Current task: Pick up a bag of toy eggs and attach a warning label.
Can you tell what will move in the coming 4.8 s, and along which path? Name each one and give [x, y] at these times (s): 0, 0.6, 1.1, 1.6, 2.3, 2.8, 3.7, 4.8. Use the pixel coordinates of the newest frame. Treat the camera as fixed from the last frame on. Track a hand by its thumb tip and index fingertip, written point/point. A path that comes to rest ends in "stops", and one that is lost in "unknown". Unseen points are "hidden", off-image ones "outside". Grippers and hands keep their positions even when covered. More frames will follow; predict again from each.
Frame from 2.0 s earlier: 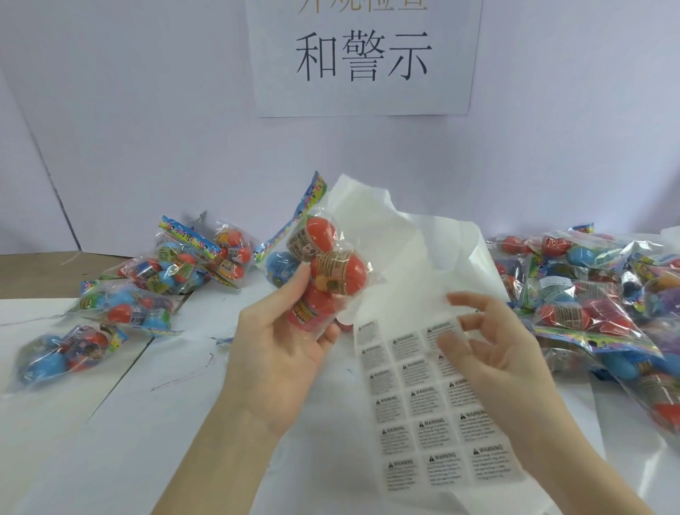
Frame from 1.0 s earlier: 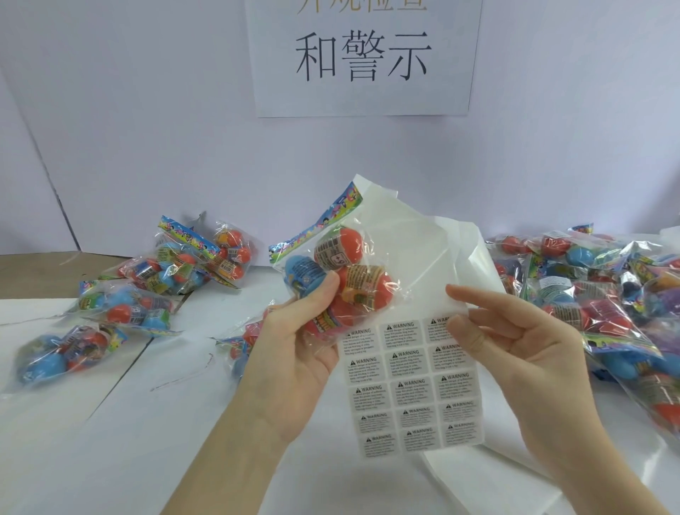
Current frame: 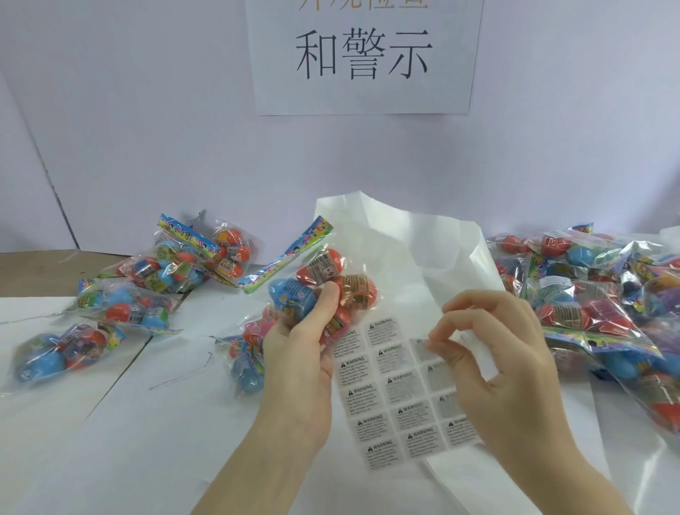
clear bag of red and blue toy eggs: [317, 289] [370, 286] [389, 294] [394, 294] [373, 290] [381, 290] [378, 284] [385, 296]
white strip of warning labels: [395, 350] [412, 389] stops
small white warning label: [425, 348] [483, 266] [500, 271] [514, 278] [485, 297] [440, 328] [436, 316] [438, 333]
left hand: [341, 285]/[337, 275] [423, 317]/[400, 287] [407, 315]/[416, 304] [404, 317]/[406, 303] [397, 303]/[400, 297] [419, 321]/[399, 309] [418, 321]/[410, 309] [447, 347]/[427, 307]
right hand: [428, 332]/[428, 336] [415, 336]/[495, 280] [426, 327]/[457, 276] [495, 319]/[529, 269] [479, 316]/[480, 291] [434, 336]/[440, 311] [433, 328]/[432, 271] [466, 331]/[418, 345]

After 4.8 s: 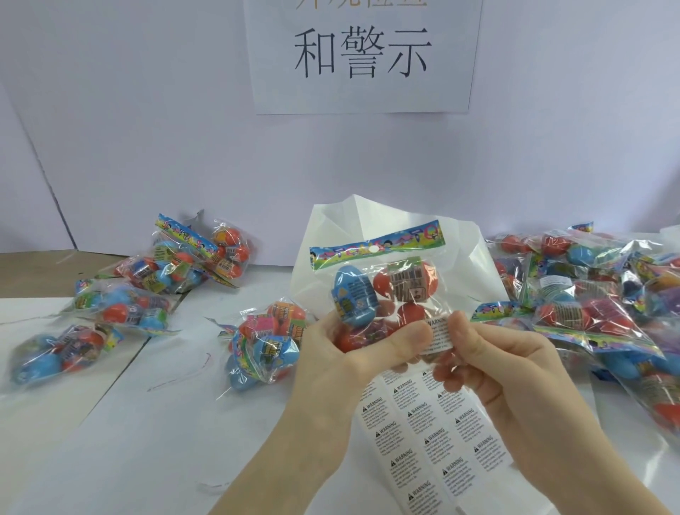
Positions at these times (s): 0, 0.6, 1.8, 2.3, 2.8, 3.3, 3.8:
clear bag of toy eggs with pink and orange wrappers: [271, 332] [271, 332] [242, 289] [279, 264] [409, 305] [387, 318] [380, 292]
clear bag of red and blue toy eggs: [249, 368] [249, 368] hidden [310, 367] [277, 365] stops
left hand: [447, 348]/[427, 308] [434, 348]/[421, 313] [256, 272]/[218, 246] [288, 252]/[212, 203] [414, 312]/[398, 308] [350, 278]/[367, 285] [419, 336]/[409, 308]
right hand: [467, 333]/[418, 346] [473, 340]/[418, 356] [445, 319]/[446, 301] [398, 346]/[400, 318] [457, 346]/[421, 296] [426, 376]/[403, 333] [450, 326]/[417, 299]

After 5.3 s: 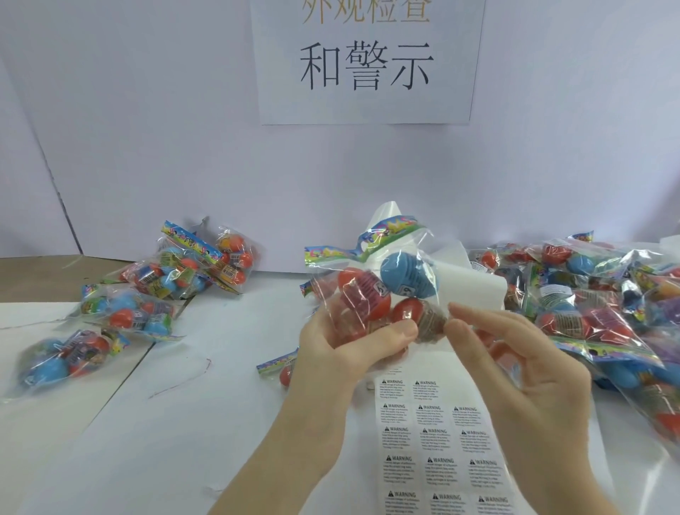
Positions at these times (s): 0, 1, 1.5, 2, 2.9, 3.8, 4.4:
clear bag of toy eggs with pink and orange wrappers: [380, 292] [407, 311] [408, 313] [432, 309] [448, 298] [466, 293] [465, 301]
left hand: [446, 367]/[407, 302] [435, 353]/[421, 304] [449, 354]/[424, 313] [415, 308]/[433, 308] [397, 313]/[398, 319] [436, 314]/[425, 304] [423, 325]/[435, 318]
right hand: [438, 328]/[446, 309] [459, 343]/[442, 334] [459, 326]/[432, 333] [446, 338]/[424, 345] [465, 324]/[443, 321] [490, 318]/[462, 317] [484, 320]/[466, 339]

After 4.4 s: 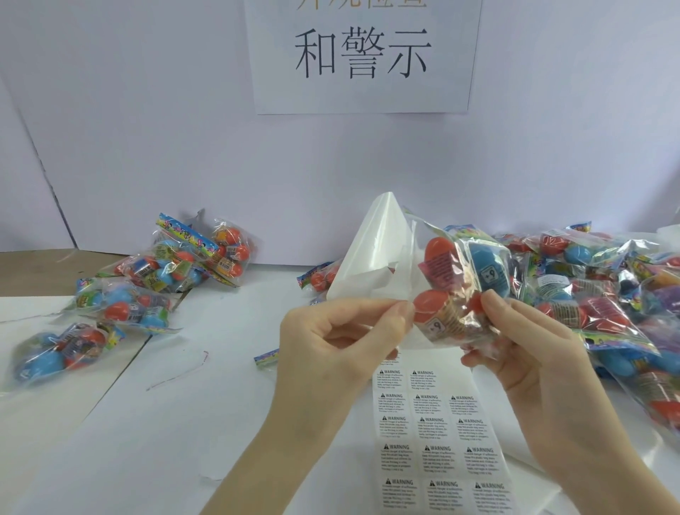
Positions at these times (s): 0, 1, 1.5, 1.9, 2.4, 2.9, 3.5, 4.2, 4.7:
clear bag of toy eggs with pink and orange wrappers: [462, 289] [464, 282] [358, 279] [342, 286] [332, 273] [341, 269] [358, 289] [375, 290] [368, 294]
white strip of warning labels: [425, 384] [425, 384] [425, 384] [425, 384] [434, 352] [436, 350] [431, 388] [414, 397] [411, 395]
small white warning label: [388, 357] [388, 357] [388, 357] [386, 359] [393, 317] [402, 313] [418, 341] [412, 356] [409, 353]
left hand: [420, 314]/[432, 306] [366, 282]/[395, 310] [386, 303]/[382, 298] [356, 292]/[373, 291] [341, 279]/[358, 263] [356, 279]/[374, 262] [371, 293]/[395, 277] [389, 304]/[405, 293] [383, 301]/[400, 291]
right hand: [482, 308]/[464, 328] [487, 306]/[475, 308] [433, 333]/[439, 317] [421, 363]/[455, 321] [461, 345]/[467, 295] [446, 339]/[442, 305] [404, 349]/[411, 329] [398, 376]/[403, 353] [401, 363]/[416, 358]

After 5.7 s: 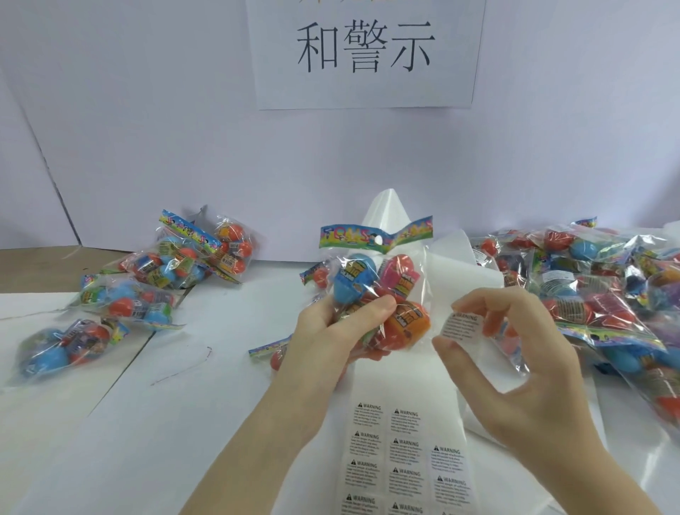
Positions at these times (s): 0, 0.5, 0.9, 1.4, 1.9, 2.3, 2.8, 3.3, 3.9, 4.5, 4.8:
clear bag of toy eggs with pink and orange wrappers: [378, 292] [390, 297] [381, 289] [400, 286] [398, 291] [637, 249] [638, 282] stops
clear bag of red and blue toy eggs: [277, 356] [277, 356] [277, 356] [277, 356] [277, 356] [323, 360] [294, 284] [438, 322] [437, 346] [388, 303] [411, 279]
small white warning label: [461, 327] [437, 337] [429, 326] [437, 332] [432, 333] hidden hidden hidden hidden hidden hidden
left hand: [400, 305]/[397, 303] [415, 307]/[411, 306] [418, 317]/[404, 306] [442, 333]/[430, 316] [451, 333]/[433, 327] [321, 307]/[296, 295] [301, 272]/[280, 261] [448, 316]/[378, 243] [440, 297]/[423, 326] [361, 270]/[387, 274] [442, 294]/[439, 282]
right hand: [438, 340]/[451, 320] [415, 342]/[422, 314] [415, 344]/[426, 295] [480, 322]/[408, 336] [447, 320]/[408, 340] [536, 283]/[506, 259] [464, 307]/[478, 269] [461, 321]/[442, 299] [502, 301]/[472, 306] [435, 351]/[427, 326] [431, 321]/[453, 282]

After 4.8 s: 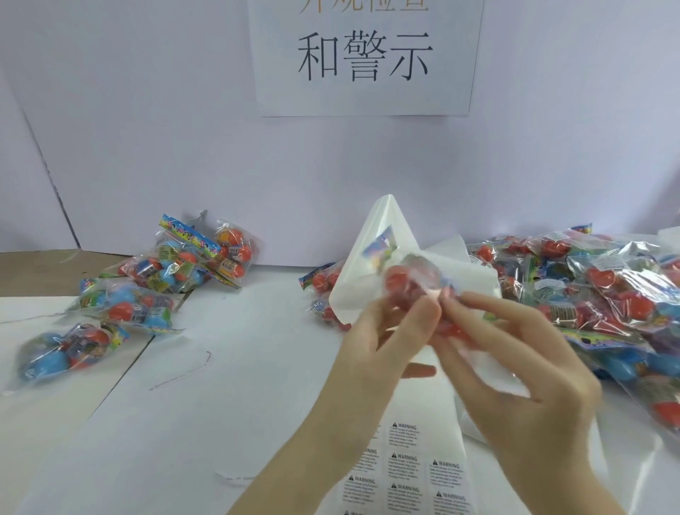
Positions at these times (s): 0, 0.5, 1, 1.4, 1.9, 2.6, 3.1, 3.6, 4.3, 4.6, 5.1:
clear bag of red and blue toy eggs: [409, 287] [381, 288] [387, 297] [395, 302] [389, 289] [387, 301] [393, 308] [402, 307] [396, 306] [472, 298] [313, 281]
left hand: [440, 301]/[437, 289] [401, 306]/[411, 298] [401, 315]/[416, 302] [403, 322]/[417, 314] [436, 308]/[403, 285] [430, 326]/[422, 302] [427, 321]/[424, 303] [440, 327]/[428, 307] [444, 318]/[430, 299] [425, 311]/[401, 291] [339, 283]/[346, 284]
right hand: [429, 326]/[451, 289] [455, 325]/[442, 286] [468, 323]/[446, 322] [464, 311]/[449, 321] [419, 327]/[444, 279] [449, 306]/[459, 279] [459, 326]/[455, 317] [461, 326]/[453, 308] [423, 370]/[418, 322] [439, 316]/[489, 310] [415, 344]/[448, 340]

